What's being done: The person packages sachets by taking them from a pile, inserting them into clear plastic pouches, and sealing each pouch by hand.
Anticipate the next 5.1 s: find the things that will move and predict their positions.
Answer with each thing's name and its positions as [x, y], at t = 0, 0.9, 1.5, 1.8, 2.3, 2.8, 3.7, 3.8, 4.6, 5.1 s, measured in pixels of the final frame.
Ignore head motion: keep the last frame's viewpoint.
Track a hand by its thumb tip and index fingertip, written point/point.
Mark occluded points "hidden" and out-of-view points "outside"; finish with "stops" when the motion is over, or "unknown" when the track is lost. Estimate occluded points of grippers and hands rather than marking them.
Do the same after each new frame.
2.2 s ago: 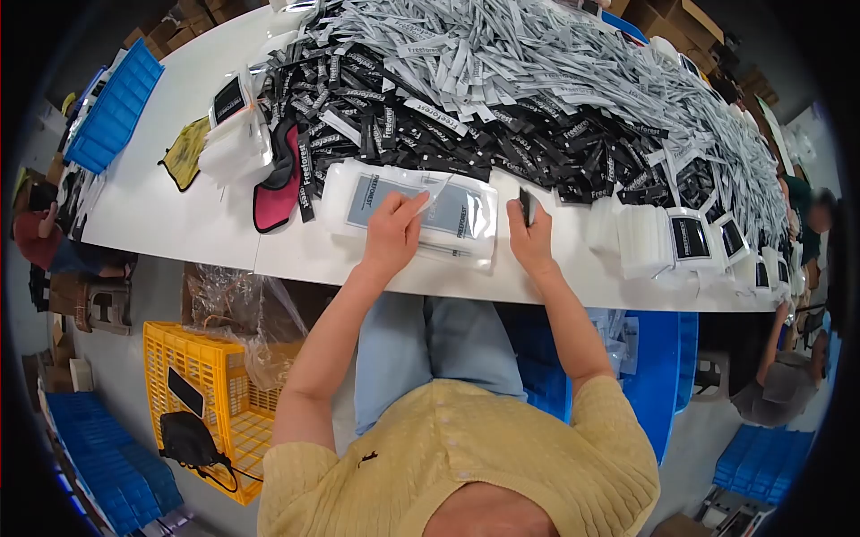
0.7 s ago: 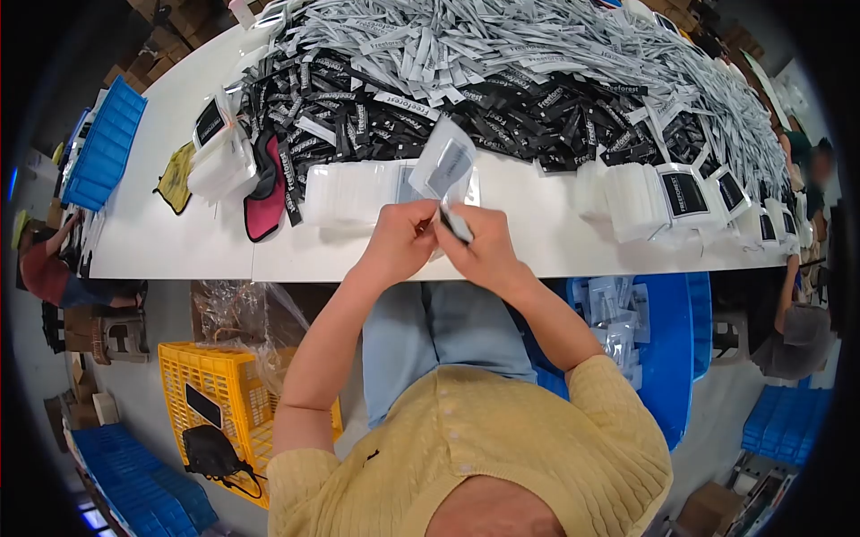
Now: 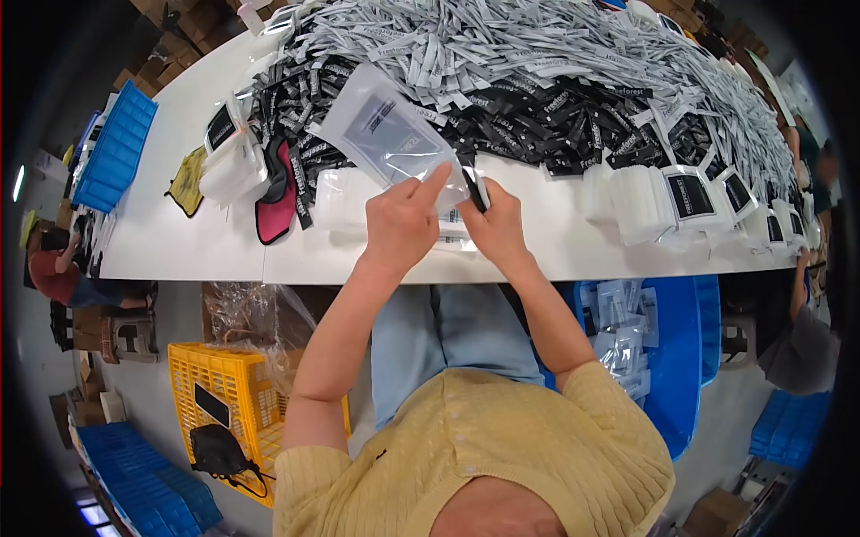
clear plastic pouch with grey label: [390, 137] [402, 189] [398, 263] [413, 279] [448, 278] hidden hidden hidden hidden hidden
black and white sachet pair: [474, 189] [391, 206] [397, 278] [414, 296] [454, 288] hidden hidden hidden hidden hidden
clear plastic pouch with grey label: hidden hidden [425, 195] [425, 195] [425, 195] [425, 195] [425, 195] [425, 195] [335, 238] [355, 254]
black and white sachet pair: hidden hidden hidden hidden hidden hidden [396, 108] [398, 110] [496, 190] [472, 208]
left hand: [416, 202]/[439, 165] [453, 250]/[463, 194] [405, 227]/[403, 225] [430, 231]/[424, 240] [438, 253]/[424, 252] [438, 235]/[442, 210] [422, 231]/[423, 214] [419, 227]/[423, 213] [305, 197]/[329, 209] [325, 211]/[343, 209]
right hand: [453, 205]/[466, 197] [445, 227]/[444, 230] [445, 245]/[438, 242] [440, 247]/[439, 241] [473, 253]/[477, 252] [536, 222]/[533, 213] [404, 114]/[411, 105] [408, 121]/[414, 111] [477, 190]/[473, 211] [438, 230]/[446, 242]

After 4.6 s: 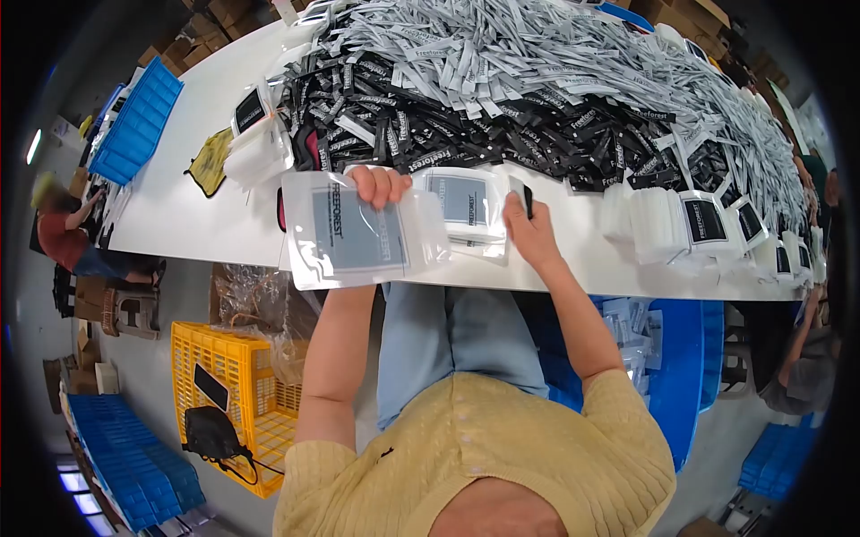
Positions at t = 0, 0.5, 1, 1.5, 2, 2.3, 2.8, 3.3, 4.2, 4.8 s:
clear plastic pouch with grey label: [365, 228] [383, 247] [460, 214] [444, 197] [416, 160] [423, 153] [410, 189] [436, 252] [426, 295] [443, 302]
black and white sachet pair: [523, 199] [501, 213] [466, 259] [449, 260] [490, 215] [466, 240] [420, 207] [425, 243] [434, 311] [446, 311]
left hand: [341, 184]/[363, 200] [360, 201]/[377, 201] [448, 250]/[459, 237] [446, 240]/[451, 226] [421, 225]/[452, 186] [426, 226]/[449, 184] [437, 257]/[451, 205] [426, 234]/[452, 197] [449, 258]/[438, 265] [440, 268]/[436, 269]
right hand: [505, 197]/[498, 217] [466, 232]/[472, 244] [451, 259]/[462, 247] [458, 258]/[468, 252] [466, 232]/[480, 226] [451, 243]/[460, 239] [448, 256]/[443, 256] [456, 255]/[449, 253] [452, 269]/[448, 256] [459, 272]/[459, 274]

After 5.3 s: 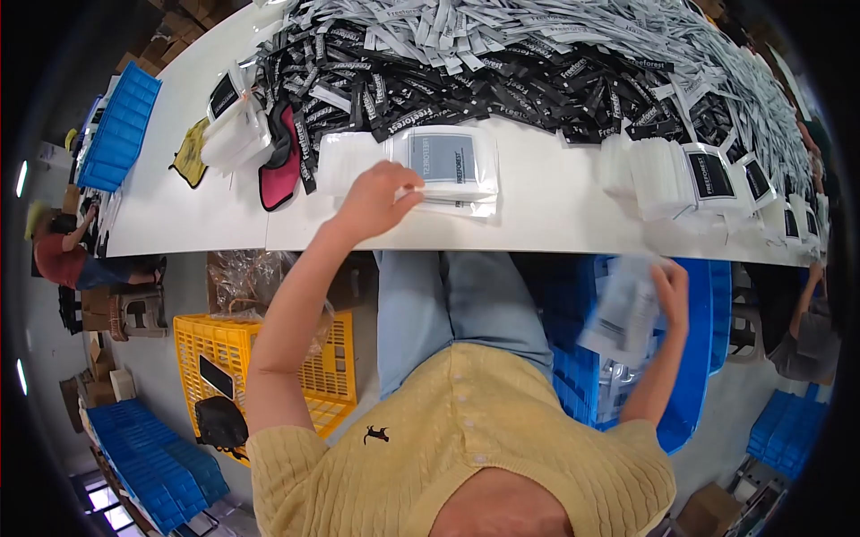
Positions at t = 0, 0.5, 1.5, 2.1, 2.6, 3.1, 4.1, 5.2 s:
stack of clear plastic pouches: [408, 168] [428, 193] [442, 209] [430, 185] stops
clear plastic pouch with grey label: hidden hidden [410, 204] [396, 187] [396, 187] [396, 187] [409, 203] [380, 111]
black and white sachet pair: hidden hidden hidden [383, 110] [342, 104] [359, 88] [497, 187] [487, 168]
left hand: [420, 197]/[415, 186] [442, 191]/[424, 147] [430, 286]/[431, 244] [431, 224]/[428, 196] [435, 218]/[427, 195] [430, 216]/[422, 197] [443, 245]/[441, 217] [419, 193]/[425, 160]
right hand: [654, 267]/[650, 264] [475, 306]/[472, 295] [430, 202]/[418, 184] [385, 116]/[386, 110] [339, 108]/[347, 89] [356, 96]/[368, 89] [462, 209]/[467, 210] [455, 170]/[462, 152]

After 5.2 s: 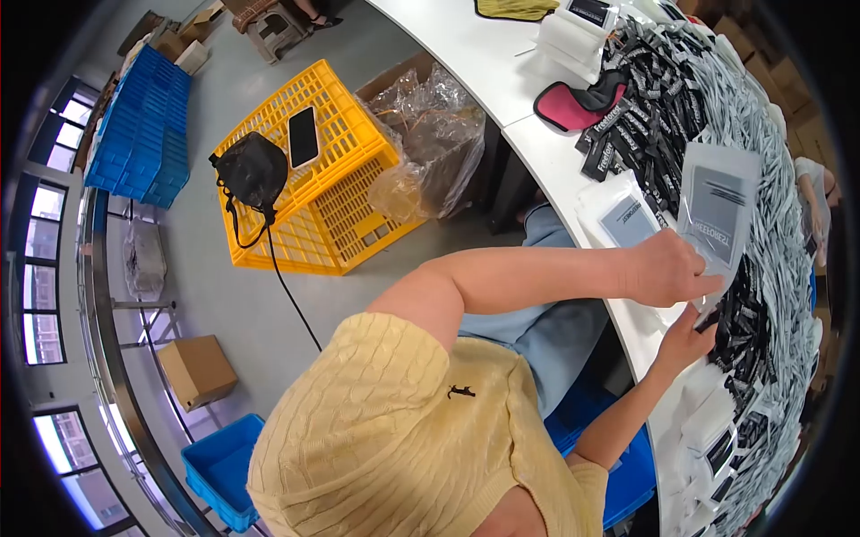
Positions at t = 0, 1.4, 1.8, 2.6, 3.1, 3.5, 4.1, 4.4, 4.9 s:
clear plastic pouch with grey label: [714, 217] [640, 253] [590, 283] [605, 341] hidden hidden hidden hidden hidden
black and white sachet pair: [707, 320] [639, 254] [599, 295] [616, 357] hidden hidden hidden hidden hidden
black and white sachet pair: hidden hidden hidden hidden hidden [690, 223] [706, 215] [732, 237] [698, 205]
bunch of white sachets: hidden hidden hidden hidden [735, 200] [735, 200] [724, 201] [720, 220] [729, 238]
left hand: [683, 285]/[713, 284] [637, 327]/[694, 310] [642, 285]/[636, 276] [635, 320]/[634, 313] [642, 297]/[666, 285] [638, 292]/[659, 278] stops
right hand: [699, 298]/[706, 293] [636, 311]/[638, 302] [651, 314]/[643, 306] [648, 349]/[647, 353] [696, 335]/[698, 331] [691, 226]/[690, 221] [704, 225]/[711, 207] [727, 236]/[729, 225] [702, 220]/[697, 209]

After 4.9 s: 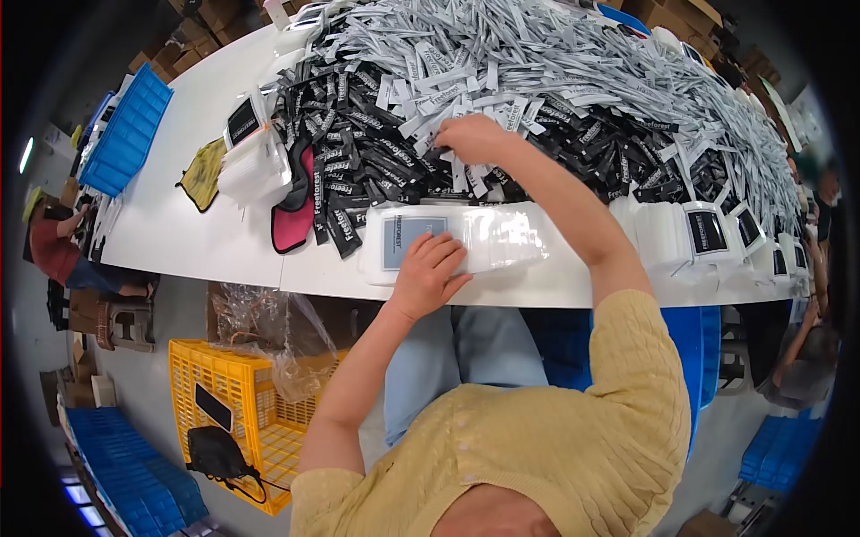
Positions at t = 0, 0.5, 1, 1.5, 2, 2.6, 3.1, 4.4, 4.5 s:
clear plastic pouch with grey label: [427, 243] [427, 241] [423, 242] [447, 262] [434, 244] [425, 190] [441, 217] [418, 327] [421, 320]
black and white sachet pair: [441, 145] [447, 142] [583, 236] [483, 279] [474, 283] [492, 269] [446, 245] [416, 354] [414, 347]
left hand: [465, 276]/[463, 252] [451, 263]/[454, 246] [451, 245]/[459, 230] [479, 285]/[481, 281] [465, 274]/[470, 266] [434, 249]/[458, 204] [466, 284]/[475, 234] [420, 305]/[419, 303] [415, 302]/[408, 301]
right hand: [457, 148]/[445, 147] [462, 140]/[457, 134] [567, 229]/[567, 244] [483, 290]/[485, 280] [477, 287]/[487, 281] [472, 283]/[488, 262] [475, 267]/[471, 263] [443, 288]/[443, 287] [449, 286]/[449, 290]

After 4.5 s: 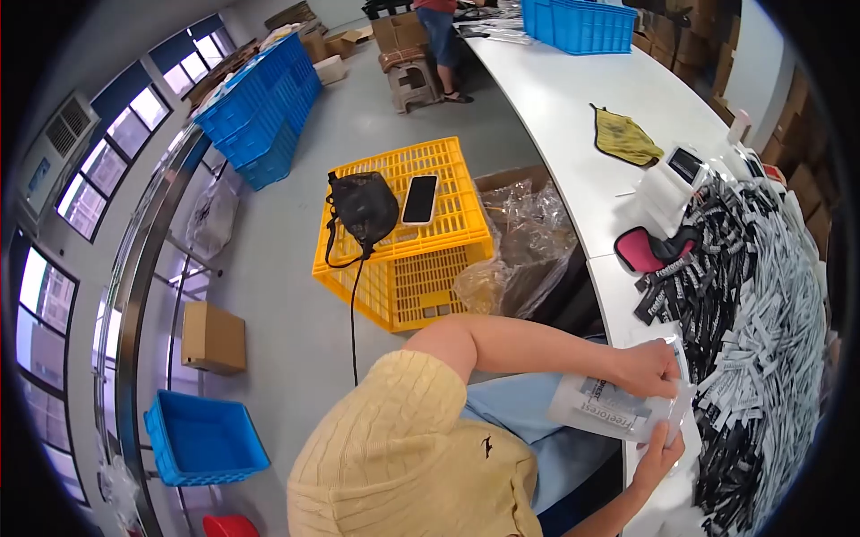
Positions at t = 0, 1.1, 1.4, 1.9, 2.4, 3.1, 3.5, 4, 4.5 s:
clear plastic pouch with grey label: [621, 404] [646, 388] [640, 393] [629, 423] outside hidden hidden hidden hidden
black and white sachet pair: [609, 409] [652, 400] [650, 409] [639, 441] hidden hidden hidden hidden hidden
black and white sachet pair: hidden hidden hidden hidden hidden hidden [756, 378] [726, 457] [706, 466]
left hand: [658, 400]/[653, 394] [656, 394]/[662, 385] [658, 400]/[663, 391] [640, 434]/[652, 417] [645, 440]/[659, 436] [648, 423]/[671, 417] stops
right hand: [667, 418]/[657, 419] [654, 407]/[660, 401] [651, 410]/[651, 405] [672, 423]/[671, 417] outside [722, 458]/[724, 457] [753, 384]/[757, 391] [719, 455]/[718, 457] [701, 468]/[703, 472]

